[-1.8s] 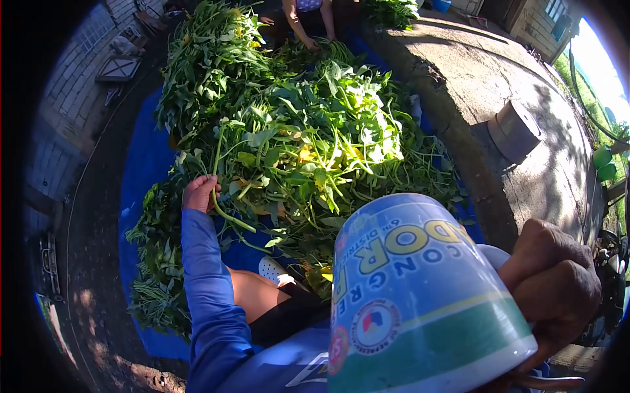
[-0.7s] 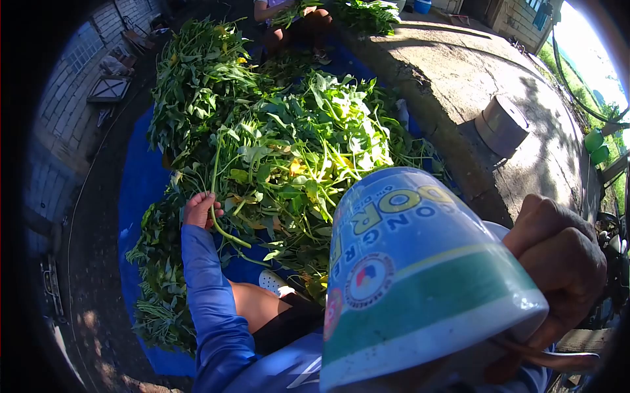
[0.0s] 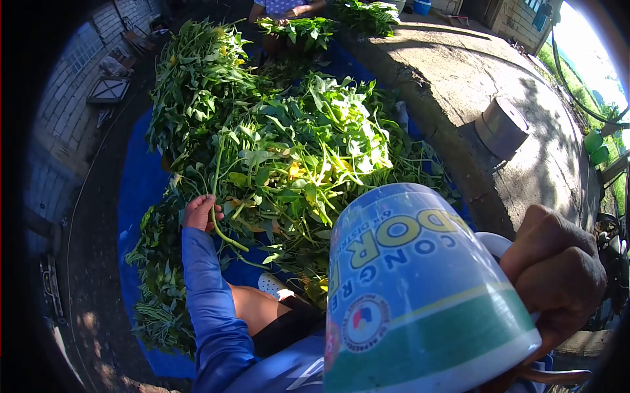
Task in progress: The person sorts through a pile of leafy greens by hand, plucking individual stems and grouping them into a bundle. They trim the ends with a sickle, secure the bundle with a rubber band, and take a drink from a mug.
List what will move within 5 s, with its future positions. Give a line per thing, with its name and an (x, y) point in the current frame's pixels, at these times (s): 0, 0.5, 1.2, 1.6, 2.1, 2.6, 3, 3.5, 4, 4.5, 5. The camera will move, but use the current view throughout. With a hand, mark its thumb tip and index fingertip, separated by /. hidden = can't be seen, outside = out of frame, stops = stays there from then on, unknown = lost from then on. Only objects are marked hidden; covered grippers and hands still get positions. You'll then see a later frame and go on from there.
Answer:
printed mug with spoon: (421, 293) (427, 289) (427, 236) (428, 115) (447, 88) (440, 85) stops
bunch of leafy green stems: (215, 187) (216, 187) (220, 188) (227, 166) (228, 153) (224, 159) (254, 149) (230, 175) (221, 197) (196, 209) (208, 203)
left hand: (212, 195)/(212, 197) (211, 194)/(214, 198) (214, 192)/(218, 198) (218, 174)/(225, 183) (217, 171)/(226, 179) (214, 176)/(226, 184) (239, 159)/(252, 169) (228, 190)/(236, 192) (224, 211)/(235, 211) (190, 206)/(203, 205) (206, 207)/(218, 209)
right hand: outside/(512, 294) (485, 365)/(511, 290) (478, 274)/(480, 227) (446, 125)/(444, 137) (449, 87)/(453, 96) (443, 84)/(446, 90) (420, 118)/(419, 120) (279, 162)/(284, 163) (264, 177)/(266, 176) (319, 247)/(319, 240) (314, 242)/(313, 233)

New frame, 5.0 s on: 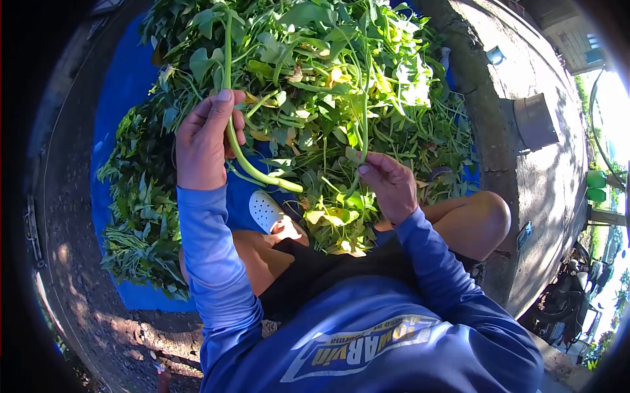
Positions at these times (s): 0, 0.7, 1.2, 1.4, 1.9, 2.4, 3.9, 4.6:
bunch of leafy green stems: (227, 86) (341, 93) (303, 91) (296, 93) (308, 93) (304, 87) (282, 83) (315, 94)
left hand: (224, 93)/(240, 99) (341, 131)/(349, 134) (314, 104)/(322, 116) (312, 106)/(317, 118) (318, 101)/(321, 117) (315, 103)/(318, 119) (293, 92)/(300, 109) (318, 103)/(325, 122)
right hand: (361, 169)/(358, 157) (353, 146)/(353, 130) (353, 182)/(350, 175) (353, 193)/(352, 185) (342, 163)/(338, 144) (331, 169)/(332, 169) (418, 107)/(407, 103) (336, 148)/(329, 147)

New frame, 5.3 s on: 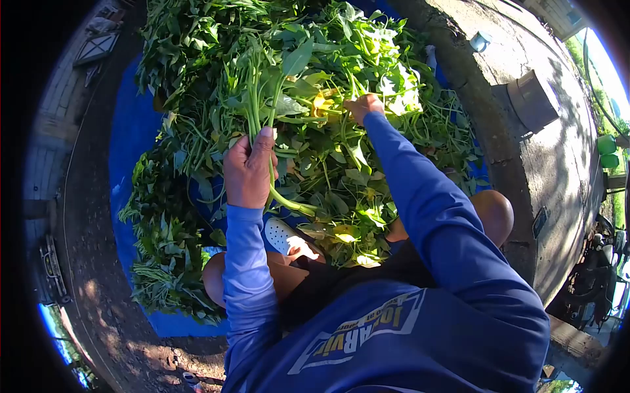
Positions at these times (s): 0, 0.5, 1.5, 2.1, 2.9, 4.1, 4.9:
bunch of leafy green stems: (260, 120) (244, 124) (298, 130) (276, 140) (252, 130) (234, 134) (243, 130)
left hand: (269, 129)/(274, 148) (252, 132)/(258, 152) (310, 145)/(314, 152) (288, 139)/(298, 153) (264, 127)/(272, 145) (252, 133)/(259, 147) (269, 140)/(271, 153)
right hand: (346, 104)/(355, 110) (379, 91)/(380, 74) (328, 116)/(330, 106) (350, 137)/(343, 134) (331, 155)/(319, 163) (428, 13)/(428, 10) (395, 74)/(390, 79)

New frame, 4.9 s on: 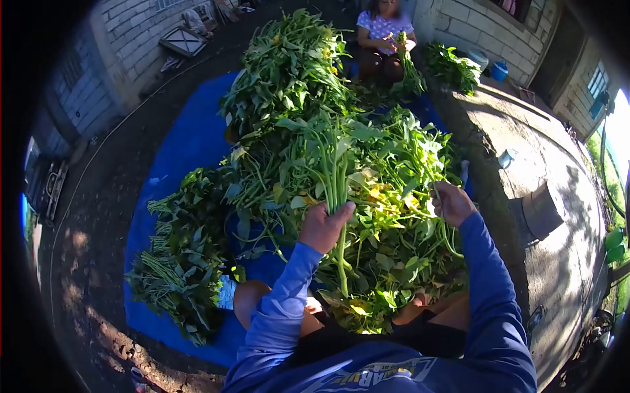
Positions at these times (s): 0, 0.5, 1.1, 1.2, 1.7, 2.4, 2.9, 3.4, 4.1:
bunch of leafy green stems: (334, 192) (344, 204) (364, 229) (365, 228) (354, 217) (338, 205) (325, 189) (326, 192) (344, 207)
left hand: (351, 205)/(346, 215) (360, 213)/(352, 223) (373, 236)/(375, 239) (376, 235)/(377, 239) (368, 217)/(365, 224) (351, 199)/(351, 211) (337, 183)/(336, 192) (339, 187)/(340, 196) (355, 208)/(359, 215)
right hand: (438, 184)/(434, 187) (436, 180)/(429, 172) (378, 241)/(382, 229) (377, 243)/(379, 230) (411, 275)/(409, 277) (381, 301)/(380, 299) (414, 211)/(415, 208) (441, 180)/(433, 179) (369, 263)/(367, 248)

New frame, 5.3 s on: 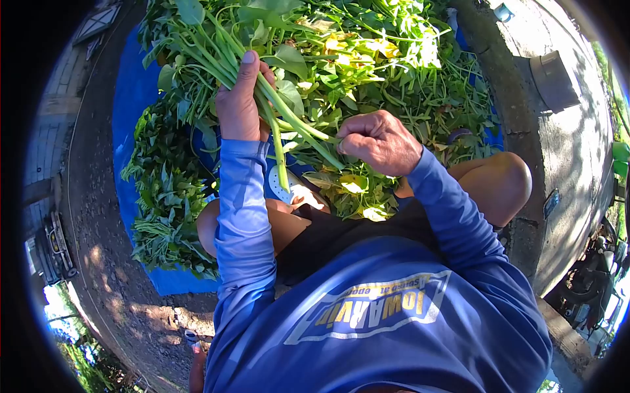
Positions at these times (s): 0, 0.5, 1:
bunch of leafy green stems: (239, 71) (123, 129) (114, 142)
left hand: (249, 55)/(259, 67) (117, 111)/(133, 115) (109, 124)/(123, 123)
right hand: (347, 145)/(343, 145) (289, 133)/(285, 118) (242, 79)/(234, 39)

